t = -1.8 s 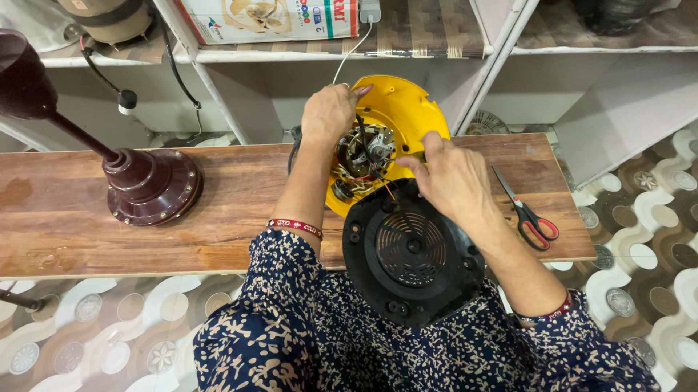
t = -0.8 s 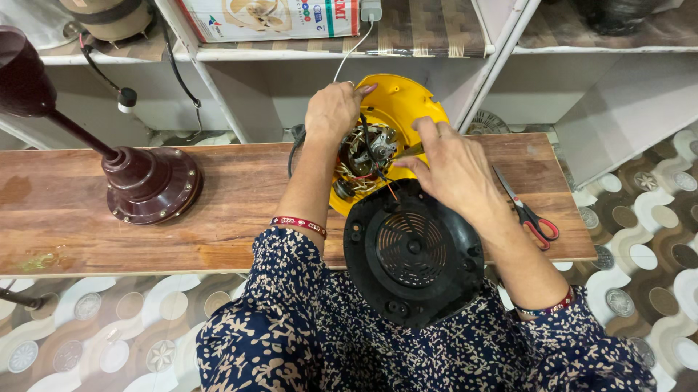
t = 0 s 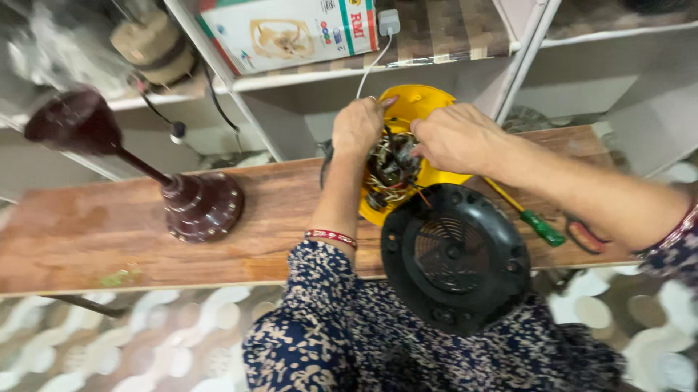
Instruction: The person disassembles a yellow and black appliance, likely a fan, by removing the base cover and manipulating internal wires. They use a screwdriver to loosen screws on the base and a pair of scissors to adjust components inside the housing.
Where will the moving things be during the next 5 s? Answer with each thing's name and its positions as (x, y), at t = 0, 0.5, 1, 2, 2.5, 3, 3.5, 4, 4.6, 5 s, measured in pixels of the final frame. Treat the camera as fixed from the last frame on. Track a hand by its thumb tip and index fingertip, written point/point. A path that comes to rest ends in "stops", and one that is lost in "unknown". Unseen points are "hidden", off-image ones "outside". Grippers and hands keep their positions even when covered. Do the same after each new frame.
small translucent tester screwdriver: (429, 156) (429, 153) (429, 151) (416, 157) (418, 156) (422, 154) (426, 150) (418, 158) (425, 153) (415, 161)
left hand: (386, 98)/(373, 113) (377, 96)/(362, 113) (373, 93)/(356, 111) stops
right hand: (417, 149)/(432, 140) (406, 141)/(424, 131) (429, 158)/(432, 141) (417, 163)/(421, 153) (423, 163)/(429, 154) (412, 155)/(440, 151) (416, 160)/(432, 142) (422, 165)/(422, 149) (420, 161)/(429, 143) (424, 166)/(424, 157)

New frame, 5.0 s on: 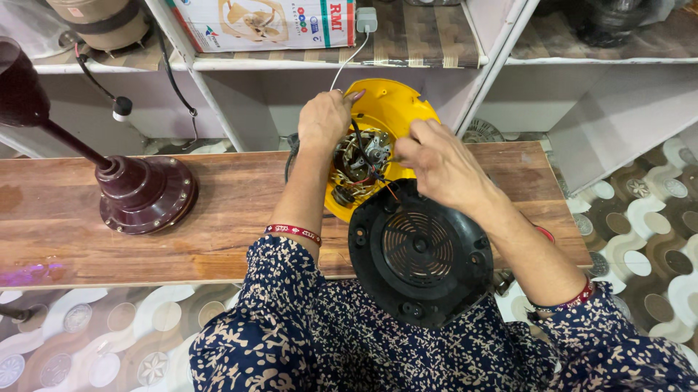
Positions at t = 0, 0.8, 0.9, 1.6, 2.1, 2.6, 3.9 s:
small translucent tester screwdriver: (397, 160) (410, 151) (418, 149) (409, 213) (405, 241) stops
right hand: (406, 165)/(407, 157) (408, 159)/(415, 144) (416, 157)/(425, 143) (388, 255)/(407, 222) (380, 167)/(395, 162) (394, 163)/(393, 159) (384, 168)/(392, 159)

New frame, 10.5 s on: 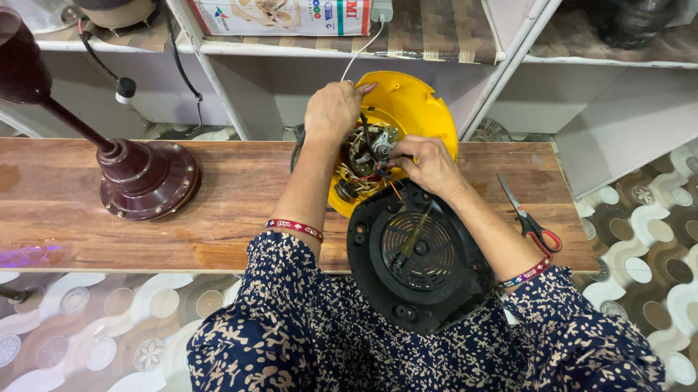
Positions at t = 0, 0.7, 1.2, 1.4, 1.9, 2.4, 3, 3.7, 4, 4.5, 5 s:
small translucent tester screwdriver: (410, 240) (410, 240) (410, 240) (410, 240) (410, 240) (406, 246) (395, 243) (424, 155) (422, 157) stops
right hand: (398, 161)/(392, 156) (407, 158)/(400, 156) (405, 162)/(403, 157) (403, 165)/(401, 153) (437, 247)/(415, 230) (429, 251)/(407, 238) (404, 253)/(397, 235) (430, 157)/(430, 141) (430, 160)/(430, 146) (433, 163)/(433, 150) (432, 167)/(431, 153)

